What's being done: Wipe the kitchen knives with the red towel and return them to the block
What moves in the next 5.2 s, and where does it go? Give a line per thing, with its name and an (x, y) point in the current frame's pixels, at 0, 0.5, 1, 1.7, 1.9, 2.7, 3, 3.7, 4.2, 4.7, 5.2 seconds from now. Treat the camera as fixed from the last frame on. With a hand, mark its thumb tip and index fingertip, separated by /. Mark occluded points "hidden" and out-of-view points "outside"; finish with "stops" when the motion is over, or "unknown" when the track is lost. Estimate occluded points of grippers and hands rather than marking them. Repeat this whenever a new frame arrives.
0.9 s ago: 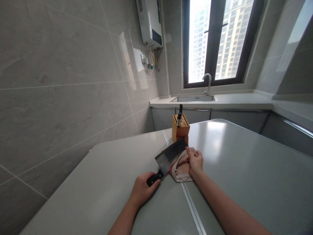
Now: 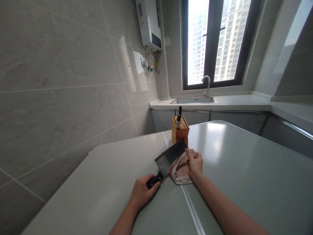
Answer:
cleaver with black handle: (167, 159) (167, 159) (167, 159) (165, 156) (166, 157) (165, 153) (166, 153) (170, 154) (172, 154) (166, 151) (161, 147)
red towel with pale trim: (181, 170) (181, 171) (181, 170) (179, 169) (179, 170) (175, 170) (176, 171) (174, 174) (172, 174) (174, 171) (173, 168)
left hand: (158, 183)/(158, 180) (158, 183)/(158, 179) (158, 182)/(158, 179) (156, 179)/(155, 175) stops
right hand: (188, 150)/(192, 155) (188, 150)/(192, 155) (188, 150)/(192, 155) (186, 151)/(192, 151) (186, 150)/(191, 151) (167, 164)/(173, 165) (164, 167)/(166, 163) (163, 169)/(161, 165) (163, 168)/(161, 166) (163, 169)/(162, 167) (165, 168)/(164, 166)

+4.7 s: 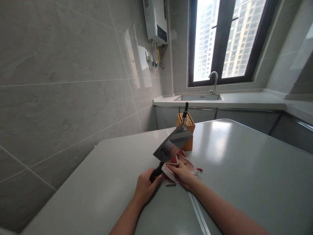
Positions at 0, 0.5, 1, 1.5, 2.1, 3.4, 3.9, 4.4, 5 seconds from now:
cleaver with black handle: (170, 148) (165, 143) (177, 152) (178, 153) (177, 152) (174, 150) (176, 151) (180, 151) (177, 148)
red towel with pale trim: (178, 168) (178, 165) (174, 171) stops
left hand: (161, 175)/(157, 178) (159, 173)/(157, 176) (164, 179)/(160, 181) (164, 179)/(160, 182) (162, 177)/(159, 180) (161, 175)/(160, 179) (157, 169)/(159, 180) (152, 165)/(155, 174) (155, 168)/(157, 181)
right hand: (168, 166)/(166, 163) (169, 165)/(168, 162) (166, 170)/(165, 166) (168, 166)/(166, 163) (167, 165)/(167, 166) (163, 175)/(164, 170) (164, 172)/(163, 171) (165, 169)/(165, 172) (166, 167)/(168, 167)

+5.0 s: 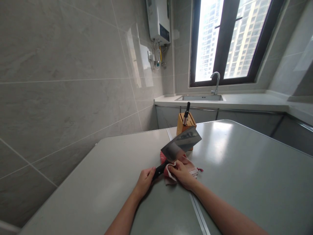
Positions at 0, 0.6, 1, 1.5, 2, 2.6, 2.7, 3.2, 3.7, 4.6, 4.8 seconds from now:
left hand: (155, 167)/(157, 179) (155, 168)/(155, 179) (156, 168)/(157, 176) (162, 174)/(159, 177) (161, 173)/(158, 176) (161, 173)/(159, 177) (161, 173)/(159, 177) (159, 171)/(157, 175) stops
right hand: (167, 166)/(169, 166) (168, 165)/(169, 168) (167, 167)/(169, 170) (168, 167)/(169, 168) (170, 163)/(171, 165) (171, 161)/(169, 161) (171, 161)/(168, 160) (171, 160)/(170, 161) (170, 161)/(169, 160) (176, 156)/(173, 156) (175, 156)/(173, 156)

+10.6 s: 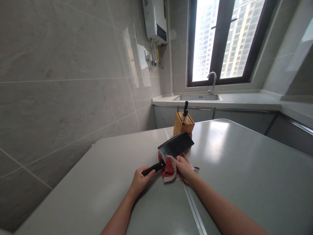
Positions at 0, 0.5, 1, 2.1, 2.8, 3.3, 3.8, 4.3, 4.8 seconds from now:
cleaver with black handle: (173, 149) (173, 148) (173, 148) (174, 147) (177, 149) (177, 149) (175, 151) (166, 142) (176, 147)
left hand: (155, 171)/(154, 176) (156, 170)/(154, 175) (156, 170)/(154, 175) (155, 171)/(154, 175) (157, 173)/(156, 175) (158, 175)/(157, 178) (159, 175)/(156, 181) (155, 171)/(154, 175) (160, 176)/(161, 177)
right hand: (170, 158)/(171, 160) (171, 157)/(171, 160) (170, 157)/(170, 159) (173, 155)/(174, 153) (167, 166)/(167, 165) (169, 162)/(165, 158) (167, 163)/(166, 164) (167, 164)/(166, 162) (160, 172)/(160, 167)

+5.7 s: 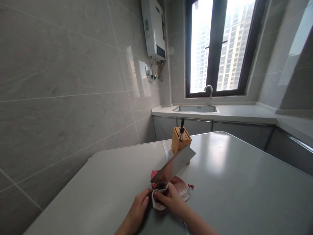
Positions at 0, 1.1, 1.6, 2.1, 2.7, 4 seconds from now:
cleaver with black handle: (170, 170) (176, 175) (174, 174) (159, 164) (169, 166) (167, 164)
red towel with pale trim: (165, 191) (160, 188) (160, 190) (168, 188) (166, 195) (166, 198)
left hand: (150, 196)/(157, 192) (157, 205)/(158, 190) (160, 205)/(162, 189) (154, 195)/(160, 189) (156, 197)/(160, 203) (155, 195)/(158, 204)
right hand: (155, 193)/(156, 187) (154, 200)/(153, 191) (159, 192)/(155, 191) (160, 183)/(157, 180) (161, 185)/(162, 183) (163, 191)/(160, 179)

